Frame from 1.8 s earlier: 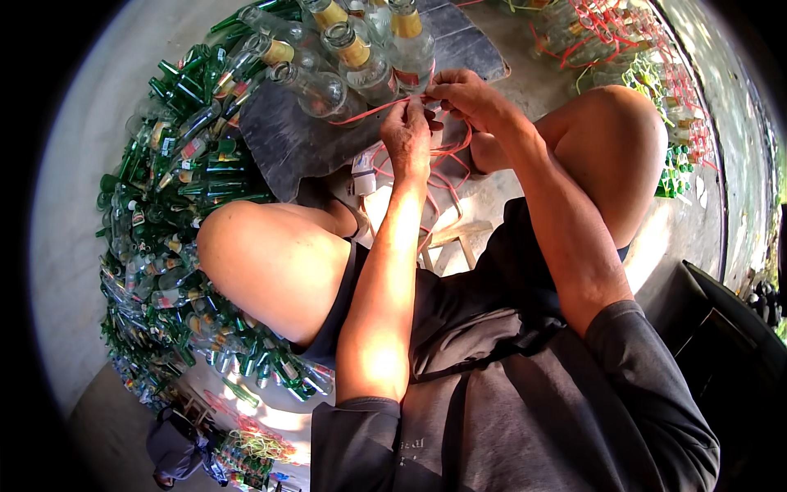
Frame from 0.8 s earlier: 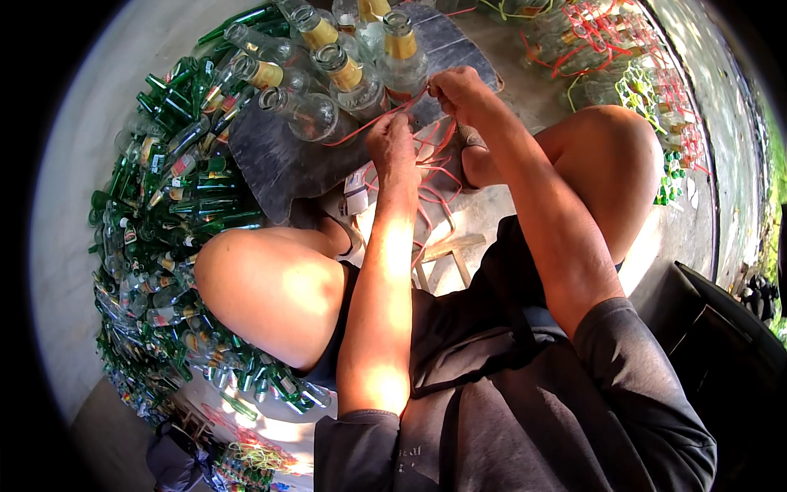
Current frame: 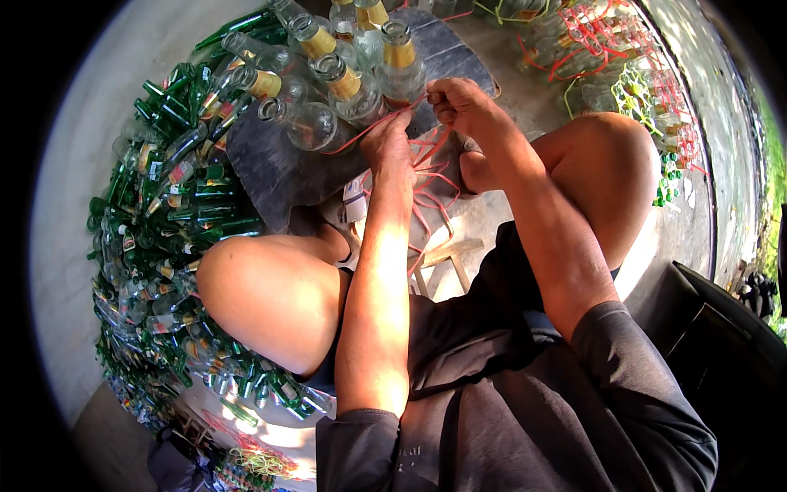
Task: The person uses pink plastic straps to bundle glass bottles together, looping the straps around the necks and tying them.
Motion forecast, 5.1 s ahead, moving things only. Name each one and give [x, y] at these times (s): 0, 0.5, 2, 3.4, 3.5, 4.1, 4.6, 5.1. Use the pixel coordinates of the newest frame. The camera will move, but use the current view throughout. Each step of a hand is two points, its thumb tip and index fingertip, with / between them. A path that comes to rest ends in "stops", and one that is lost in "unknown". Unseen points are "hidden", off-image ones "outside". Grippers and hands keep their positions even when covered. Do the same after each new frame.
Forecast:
left hand: [409, 110]/[408, 110] [404, 117]/[404, 114] [418, 104]/[417, 114] [416, 104]/[424, 105] stops
right hand: [427, 83]/[432, 88] [424, 80]/[430, 84] [430, 123]/[438, 128] [445, 128]/[437, 140] [437, 121]/[439, 139] [424, 108]/[419, 118] [427, 104]/[425, 118] [433, 102]/[433, 115]

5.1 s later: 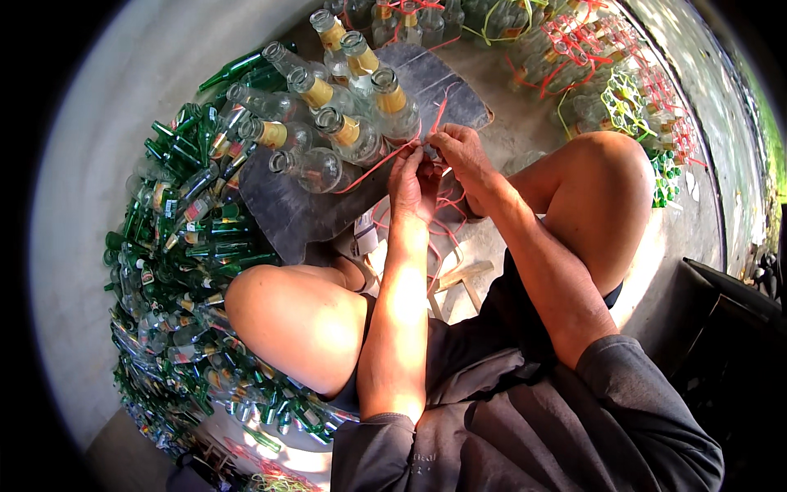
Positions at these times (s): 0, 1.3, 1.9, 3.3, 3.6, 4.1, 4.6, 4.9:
pink plastic strap: [421, 141] [415, 143] [415, 145] [413, 147] [408, 148] [398, 141] stops
left hand: [421, 147]/[418, 141] [416, 147]/[419, 151] [420, 144]/[417, 150] [408, 150]/[409, 156] [408, 157]/[414, 159] [371, 157]/[343, 140] [355, 112]/[344, 110] [362, 114]/[346, 116]
right hand: [431, 135]/[432, 147] [417, 140]/[418, 148] [425, 138]/[419, 146] [423, 132]/[421, 141] [421, 141]/[413, 168] [499, 149]/[500, 138] [566, 128]/[563, 119] [591, 118]/[586, 112]

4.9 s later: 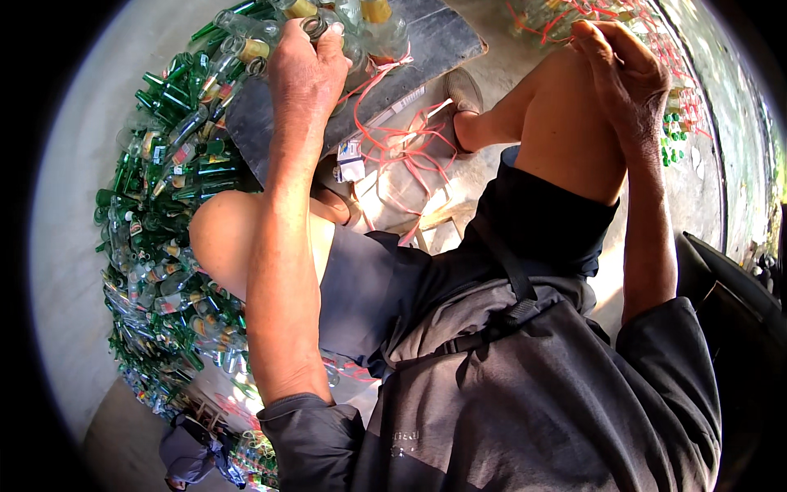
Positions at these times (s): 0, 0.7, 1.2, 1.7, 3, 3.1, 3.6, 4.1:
bundle of clear bottles with gold labels: [326, 31] [335, 49] [335, 25] [341, 24] [337, 52] [344, 52] [354, 51] [327, 55]
left hand: [342, 27]/[327, 32] [332, 29]/[322, 30] [334, 29]/[324, 38] [312, 40]/[310, 40] [338, 35]/[330, 38] [335, 36]/[327, 39] [343, 33]/[330, 35] [351, 34]/[331, 44]
right hand: [582, 30]/[577, 28] [619, 37]/[610, 38] [581, 58]/[576, 45] [429, 222]/[452, 197] [477, 160]/[499, 136] [472, 160]/[493, 137] [507, 140]/[509, 124] [511, 128]/[521, 121]

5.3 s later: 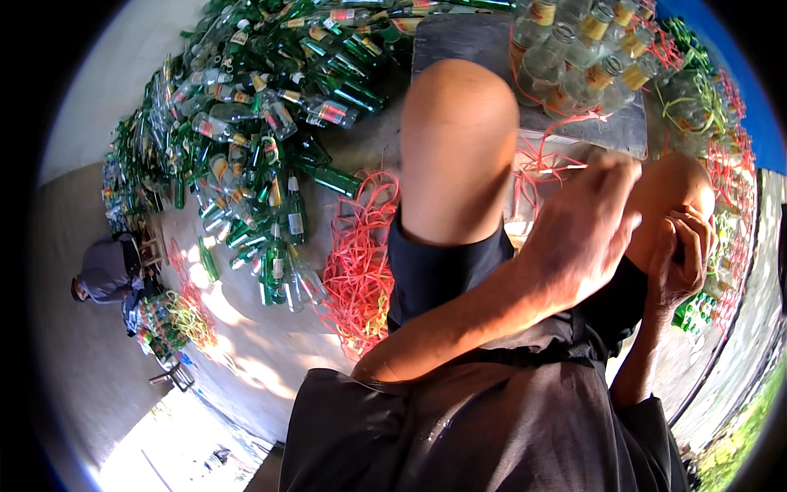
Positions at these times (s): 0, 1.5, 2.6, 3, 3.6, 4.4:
bundle of clear bottles with gold labels: [578, 59] [578, 59] [590, 50] [590, 51] [589, 46] [582, 40]
left hand: [628, 216]/[634, 169] [442, 211]/[455, 204] [601, 80]/[588, 68] [599, 82]/[586, 73] [604, 91]/[589, 79] [607, 100]/[598, 78]
right hand: [669, 221]/[672, 220] [672, 221]/[672, 218] [666, 233]/[676, 235] [667, 234]/[676, 238] [686, 78]/[692, 60] outside

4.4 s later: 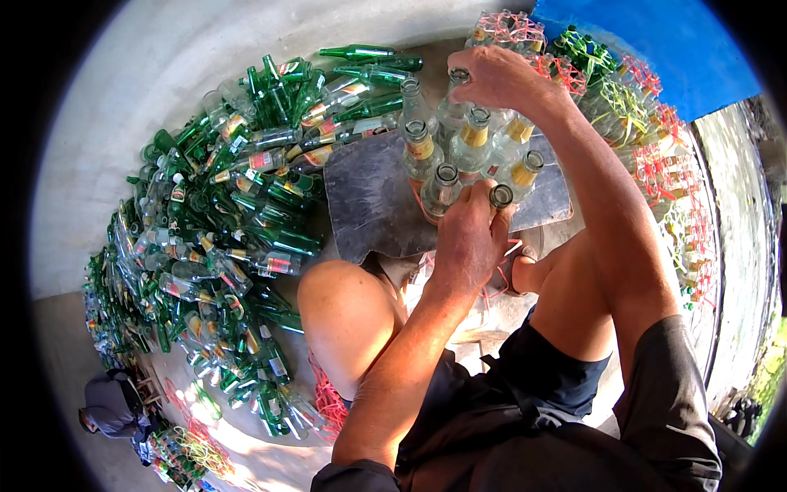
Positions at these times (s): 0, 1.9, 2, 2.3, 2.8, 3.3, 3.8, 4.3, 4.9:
left hand: [507, 210]/[494, 190] [507, 212]/[494, 192] [508, 212]/[494, 192] [505, 203]/[494, 185] [508, 205]/[493, 196] [509, 207]/[493, 195] [511, 204]/[493, 195] [503, 203]/[490, 178] [493, 199]/[483, 187]
right hand: [457, 93]/[457, 70] [461, 81]/[465, 62] [463, 79]/[467, 61] [477, 130]/[488, 107] [474, 127]/[482, 108] [478, 121]/[482, 101] [475, 122]/[470, 91] [517, 103]/[514, 76] [644, 238]/[644, 223]

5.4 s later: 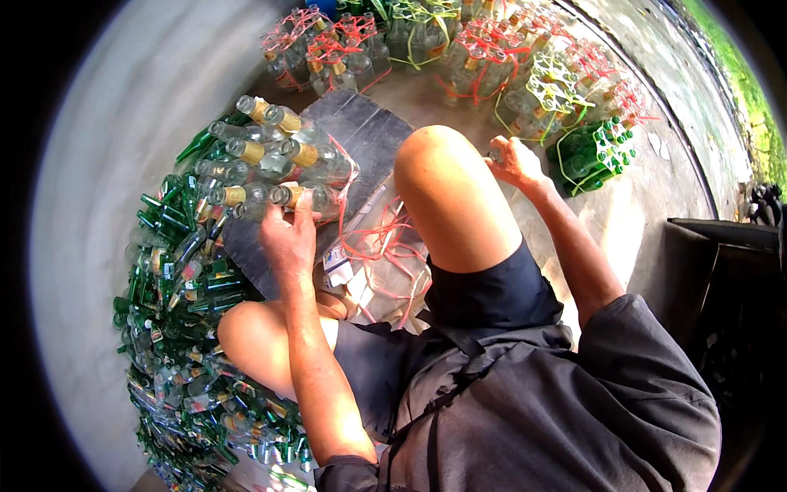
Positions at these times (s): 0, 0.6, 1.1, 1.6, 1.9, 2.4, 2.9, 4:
clear glass bottle: [492, 160] [502, 140] [423, 26] [255, 102] [241, 147] [240, 170] [240, 175] [273, 176]
bundle of clear bottles with gold labels: [283, 162] [272, 167] [268, 166] [268, 170] [268, 172] [265, 172] stops
right hand: [482, 163]/[495, 146] [502, 131]/[517, 129] outside [282, 17]/[295, 20] [235, 90]/[251, 77] [218, 141]/[231, 115] [209, 153]/[218, 121] [261, 170]/[263, 148]

